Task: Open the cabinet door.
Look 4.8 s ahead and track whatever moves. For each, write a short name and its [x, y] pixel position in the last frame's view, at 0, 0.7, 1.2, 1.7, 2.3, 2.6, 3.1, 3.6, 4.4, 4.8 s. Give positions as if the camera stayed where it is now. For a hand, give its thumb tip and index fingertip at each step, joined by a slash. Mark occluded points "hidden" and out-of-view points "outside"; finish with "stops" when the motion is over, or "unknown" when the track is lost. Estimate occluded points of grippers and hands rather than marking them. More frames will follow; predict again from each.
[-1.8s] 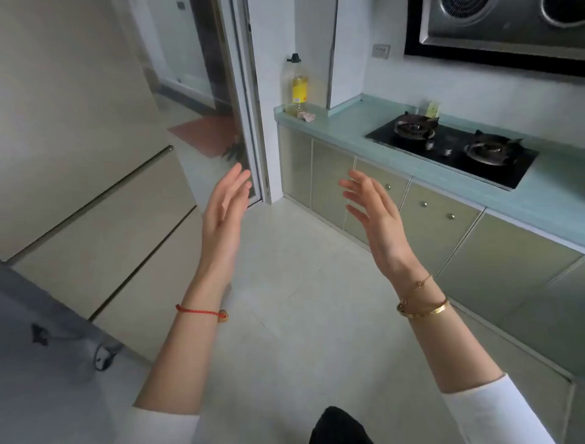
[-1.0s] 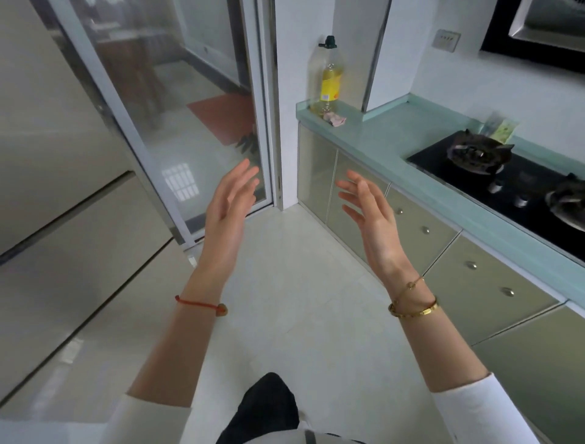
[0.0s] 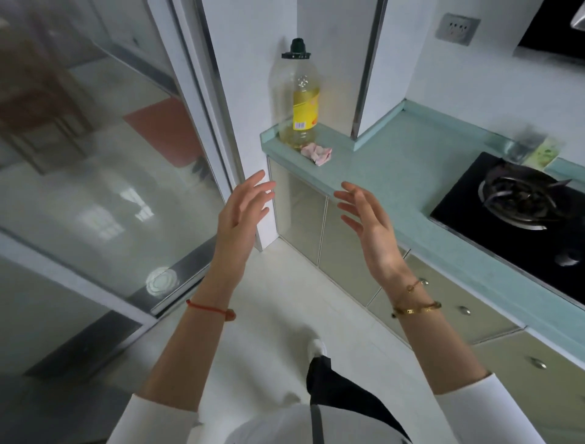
olive-green cabinet door: [297, 212] [297, 212] [297, 212] [297, 212] [297, 212] [296, 204] [291, 216] [282, 217] [256, 220] [248, 210]
left hand: [264, 194]/[265, 176] [280, 125]/[283, 120] [282, 146]/[287, 142] [297, 191]/[303, 186] [315, 198]/[315, 188] [316, 198]/[318, 187] [303, 207]/[305, 195] [284, 227]/[277, 211] [236, 225]/[231, 214] [219, 216]/[213, 205]
right hand: [357, 194]/[342, 187] [333, 129]/[326, 130] [321, 153]/[316, 150] [322, 195]/[318, 190] [323, 211]/[324, 203] [328, 212]/[329, 203] [316, 214]/[321, 205] [293, 218]/[290, 217] [232, 214]/[235, 212] [214, 204]/[218, 202]

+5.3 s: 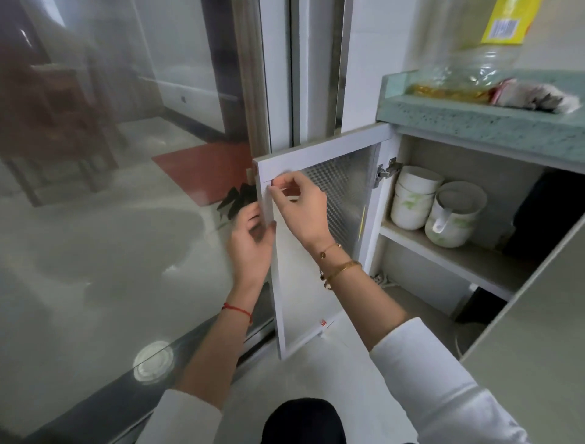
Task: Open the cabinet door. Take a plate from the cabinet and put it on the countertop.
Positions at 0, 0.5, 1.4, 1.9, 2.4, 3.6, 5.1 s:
olive-green cabinet door: [544, 352] [544, 352] outside outside outside outside outside
left hand: [274, 223]/[263, 203] [392, 245]/[387, 233] [568, 264]/[565, 246] [575, 326]/[580, 312] outside unknown
right hand: [275, 188]/[276, 186] [396, 229]/[394, 222] [568, 275]/[559, 261] outside outside unknown

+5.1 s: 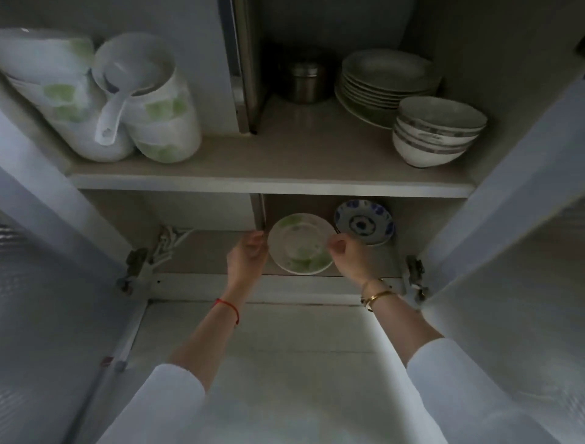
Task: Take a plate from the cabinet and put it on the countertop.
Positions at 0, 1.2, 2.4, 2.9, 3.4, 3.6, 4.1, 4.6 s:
white plate with green leaf pattern: [302, 244] [303, 243] [296, 297] [317, 323] hidden hidden hidden hidden
left hand: [267, 244]/[263, 234] [278, 256]/[269, 242] [256, 322]/[236, 289] [188, 437]/[144, 330] unknown
right hand: [326, 245]/[329, 243] [332, 255]/[335, 247] [348, 310]/[355, 296] [498, 367]/[488, 313] unknown

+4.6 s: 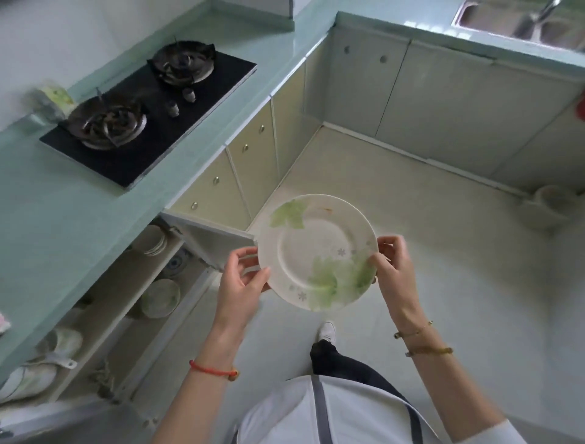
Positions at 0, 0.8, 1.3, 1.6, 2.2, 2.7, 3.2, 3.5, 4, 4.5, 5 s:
white plate with green leaf pattern: [317, 252] [373, 130] [371, 59] [382, 34] outside outside outside outside outside outside outside
left hand: [267, 270]/[259, 251] [333, 137]/[329, 123] [337, 61]/[337, 47] [352, 36]/[350, 27] outside outside outside outside outside outside outside
right hand: [372, 258]/[372, 249] [415, 137]/[416, 131] [404, 65]/[406, 64] [413, 39]/[414, 37] outside outside outside outside outside outside outside

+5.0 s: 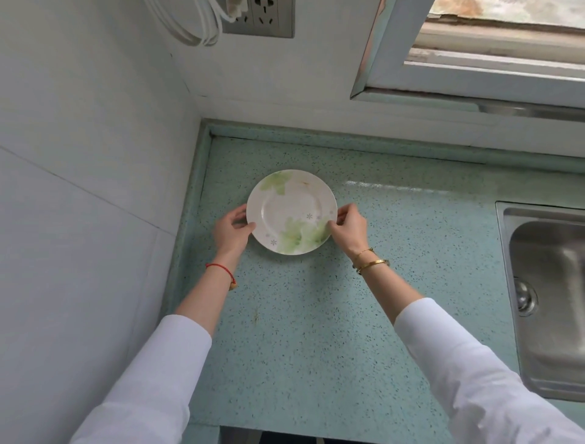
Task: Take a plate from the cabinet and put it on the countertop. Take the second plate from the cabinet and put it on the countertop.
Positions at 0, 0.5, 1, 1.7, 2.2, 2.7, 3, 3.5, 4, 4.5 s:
left hand: [254, 226]/[246, 206] [247, 222]/[234, 208] [245, 270]/[234, 251] outside outside unknown
right hand: [335, 224]/[339, 216] [337, 222]/[342, 217] [342, 259]/[338, 257] outside outside unknown

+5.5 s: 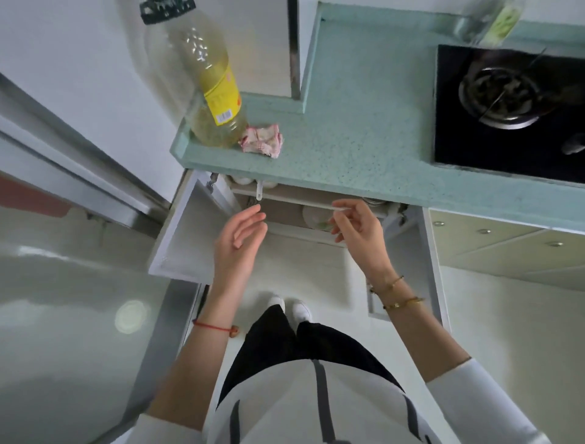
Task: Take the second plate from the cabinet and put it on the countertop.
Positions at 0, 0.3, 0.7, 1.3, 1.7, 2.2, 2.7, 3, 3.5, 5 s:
white plate with green leaf pattern: [318, 216] [318, 216] [318, 216] [318, 216] [318, 216] [321, 214] [322, 215] [322, 216] [316, 226] [327, 314]
left hand: [266, 226]/[260, 207] [272, 206]/[272, 192] [289, 214]/[290, 203] [300, 221]/[300, 214] [306, 215]/[304, 209] [307, 216]/[306, 210] [306, 217]/[306, 210] [305, 217]/[305, 212] [295, 226]/[298, 216] [273, 285]/[289, 261]
right hand: [340, 215]/[336, 207] [338, 211]/[336, 206] [329, 220]/[328, 217] [326, 226]/[327, 224] [331, 220]/[333, 218] [335, 222]/[336, 220] [338, 224]/[339, 219] [338, 224]/[339, 219] [334, 237]/[336, 232] [377, 370]/[379, 364]

